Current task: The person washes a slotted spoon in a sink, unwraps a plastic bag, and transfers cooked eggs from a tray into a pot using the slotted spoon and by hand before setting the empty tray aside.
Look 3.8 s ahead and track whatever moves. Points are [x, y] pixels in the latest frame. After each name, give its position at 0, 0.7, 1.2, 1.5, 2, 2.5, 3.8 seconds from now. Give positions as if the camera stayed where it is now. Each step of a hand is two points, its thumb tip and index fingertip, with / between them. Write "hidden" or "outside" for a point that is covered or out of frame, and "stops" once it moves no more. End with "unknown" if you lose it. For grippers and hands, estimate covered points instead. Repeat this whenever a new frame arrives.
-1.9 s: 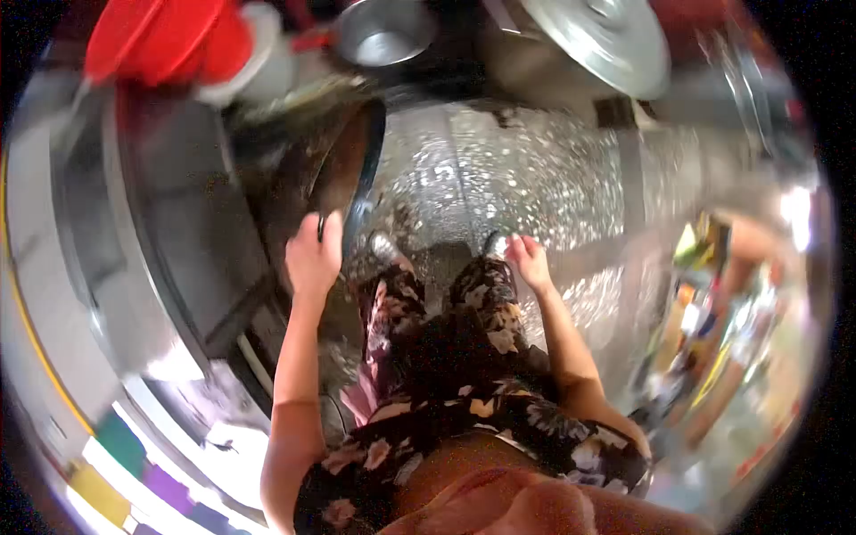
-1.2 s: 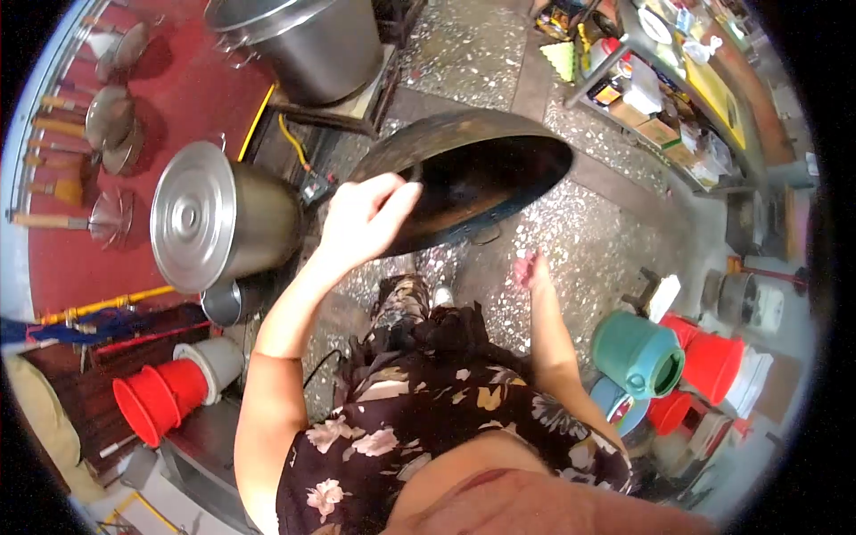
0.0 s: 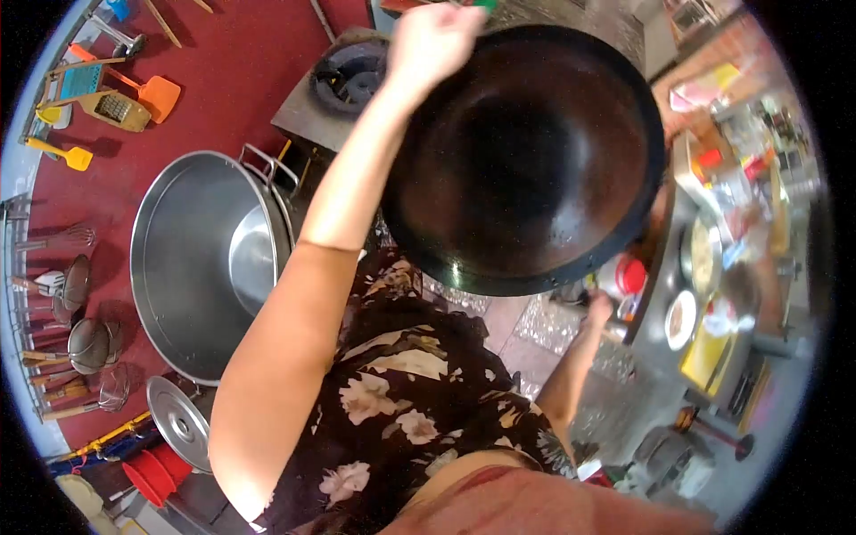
large black wok: [522, 160] [356, 32] [356, 29] [346, 20] [346, 20] hidden hidden
metal ladle with orange-brown handle: hidden hidden hidden hidden hidden outside [279, 504]
left hand: [481, 13]/[464, 21] [270, 101]/[283, 103] [288, 95]/[296, 102] [340, 117]/[336, 119] [314, 470]/[308, 463] outside [308, 489]/[312, 487]
right hand: [593, 287]/[590, 289] outside outside [258, 29]/[247, 14] [218, 476]/[207, 481] [262, 527]/[261, 527] [239, 471]/[238, 468]

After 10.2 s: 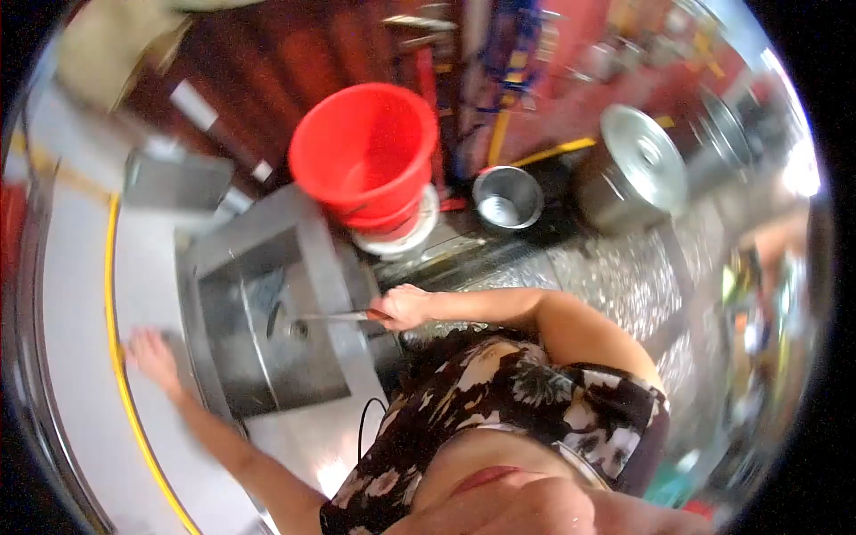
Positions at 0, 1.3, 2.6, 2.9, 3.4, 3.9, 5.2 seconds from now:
metal ladle with orange-brown handle: [337, 317] [685, 381] [788, 342] [786, 337] [783, 328] [783, 328] hidden
knotted white plastic bag with red print: hidden [797, 314] [797, 314] [797, 314] [796, 311] [792, 316] [792, 171]
left hand: [155, 321]/[148, 318] [693, 254]/[692, 250] [781, 269]/[780, 268] [774, 277]/[772, 275] [785, 283]/[782, 281] [786, 278]/[784, 278] [769, 163]/[769, 160]
right hand: [386, 310]/[379, 303] [710, 366]/[709, 367] [791, 328]/[789, 330] [793, 322]/[790, 327] [798, 313]/[798, 320] [796, 315]/[797, 317] [792, 172]/[794, 168]

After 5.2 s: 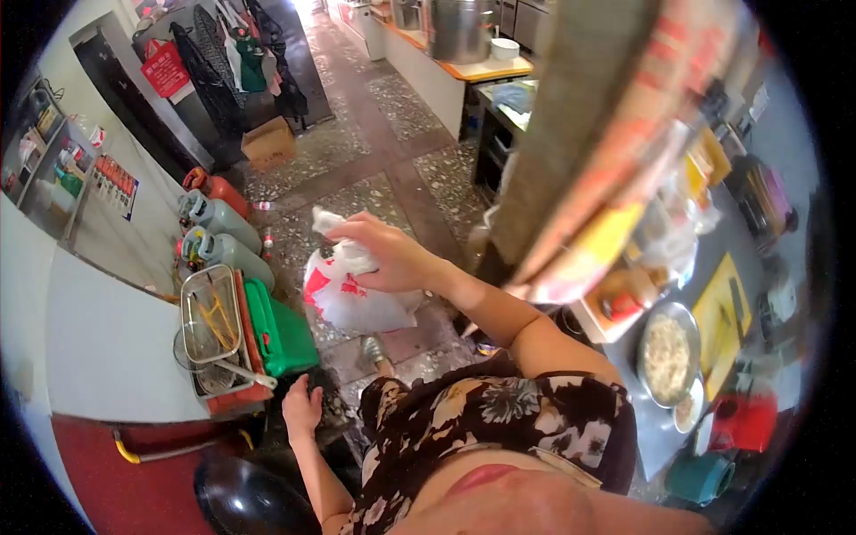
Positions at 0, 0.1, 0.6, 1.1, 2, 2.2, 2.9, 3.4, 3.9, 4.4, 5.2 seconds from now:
knotted white plastic bag with red print: [356, 286] [329, 237] [361, 95] [358, 51] [473, 31] [490, 28] [495, 15] [510, 7] outside outside [533, 23]
green and blue cleaning cloths: [514, 96] [514, 96] [514, 96] [514, 96] [537, 89] [539, 92] [538, 20] [527, 13] [508, 12] [534, 25] [538, 32]
left hand: [321, 388]/[309, 374] [295, 341]/[285, 327] [345, 115]/[339, 94] [359, 61]/[359, 54] [466, 29]/[469, 27] [484, 28]/[487, 26] [491, 17]/[493, 16] [506, 6]/[505, 5] outside outside [536, 11]/[536, 10]
right hand: [357, 277]/[333, 236] [332, 231]/[311, 188] [367, 97]/[368, 76] [355, 49]/[353, 36] [525, 76]/[544, 79] [524, 76]/[542, 79] [549, 20]/[546, 20] [539, 12]/[531, 11] [526, 9]/[519, 9] [544, 15]/[539, 16] [537, 23]/[540, 25]

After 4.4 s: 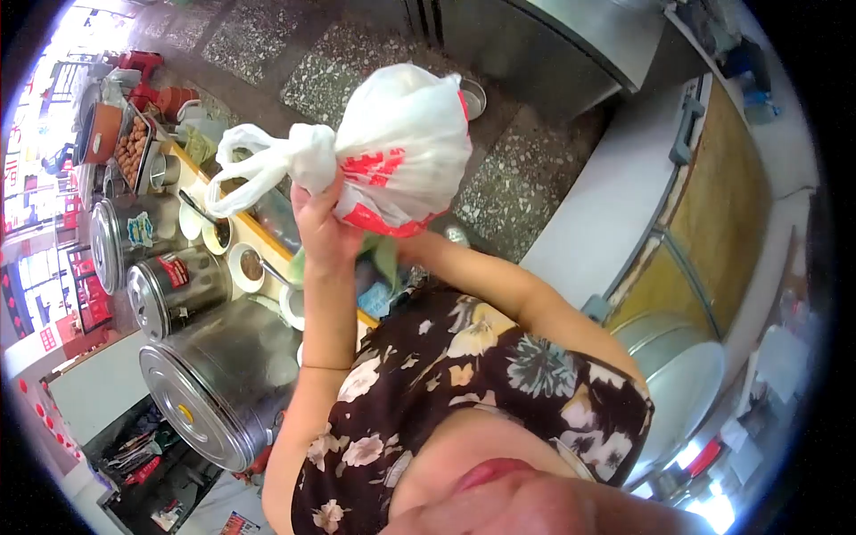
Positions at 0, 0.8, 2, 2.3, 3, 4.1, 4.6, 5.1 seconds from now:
knotted white plastic bag with red print: [391, 150] [401, 54] hidden hidden hidden hidden hidden hidden
green and blue cleaning cloths: [374, 257] [422, 88] [408, 19] outside outside outside outside hidden
steel refrigerator door: [515, 56] [477, 29] [293, 65] [320, 12] [194, 35] stops
left hand: [326, 178]/[310, 143] outside [252, 63]/[257, 66] [308, 35]/[310, 36] outside outside [165, 15]/[166, 15] [133, 104]/[132, 108]
right hand: [399, 193]/[378, 203] [408, 62]/[423, 55] [414, 8]/[411, 10] outside outside outside outside [133, 102]/[129, 109]

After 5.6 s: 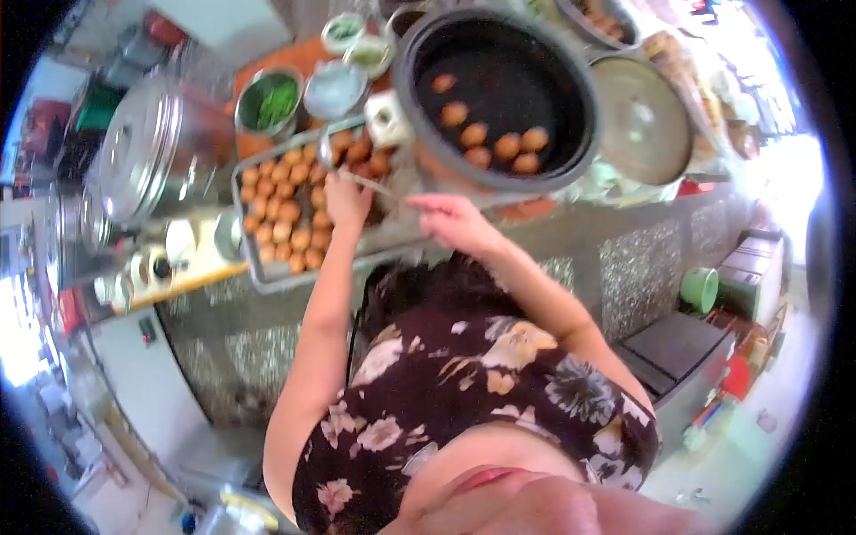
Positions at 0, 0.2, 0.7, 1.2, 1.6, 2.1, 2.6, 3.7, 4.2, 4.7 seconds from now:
metal slotted spoon: [361, 181] [442, 111] [509, 86] [522, 76] [512, 99] [563, 92] [546, 76] [515, 101] [562, 93] [539, 99]
brown cooked egg: hidden [377, 165] [452, 87] [504, 65] [497, 79] [498, 129] [498, 170] stops
brown cooked egg: hidden hidden hidden [412, 157] [412, 157] [412, 157] [356, 155] [483, 91] [474, 115] [465, 138]
left hand: [368, 186]/[352, 175] [384, 170]/[366, 151] [466, 100]/[439, 69] [486, 61]/[488, 45] [479, 61]/[504, 71] [515, 128]/[490, 126] [381, 167]/[374, 152] [472, 71]/[495, 78] [484, 121]/[465, 136] [358, 169]/[352, 147]
right hand: [426, 219]/[407, 206] [534, 176]/[511, 151] [617, 160]/[612, 134] [602, 161]/[602, 132] [587, 172]/[586, 144] [598, 170]/[603, 147] [579, 153]/[584, 127] [573, 179]/[574, 155] [588, 169]/[592, 147] [573, 174]/[577, 146]

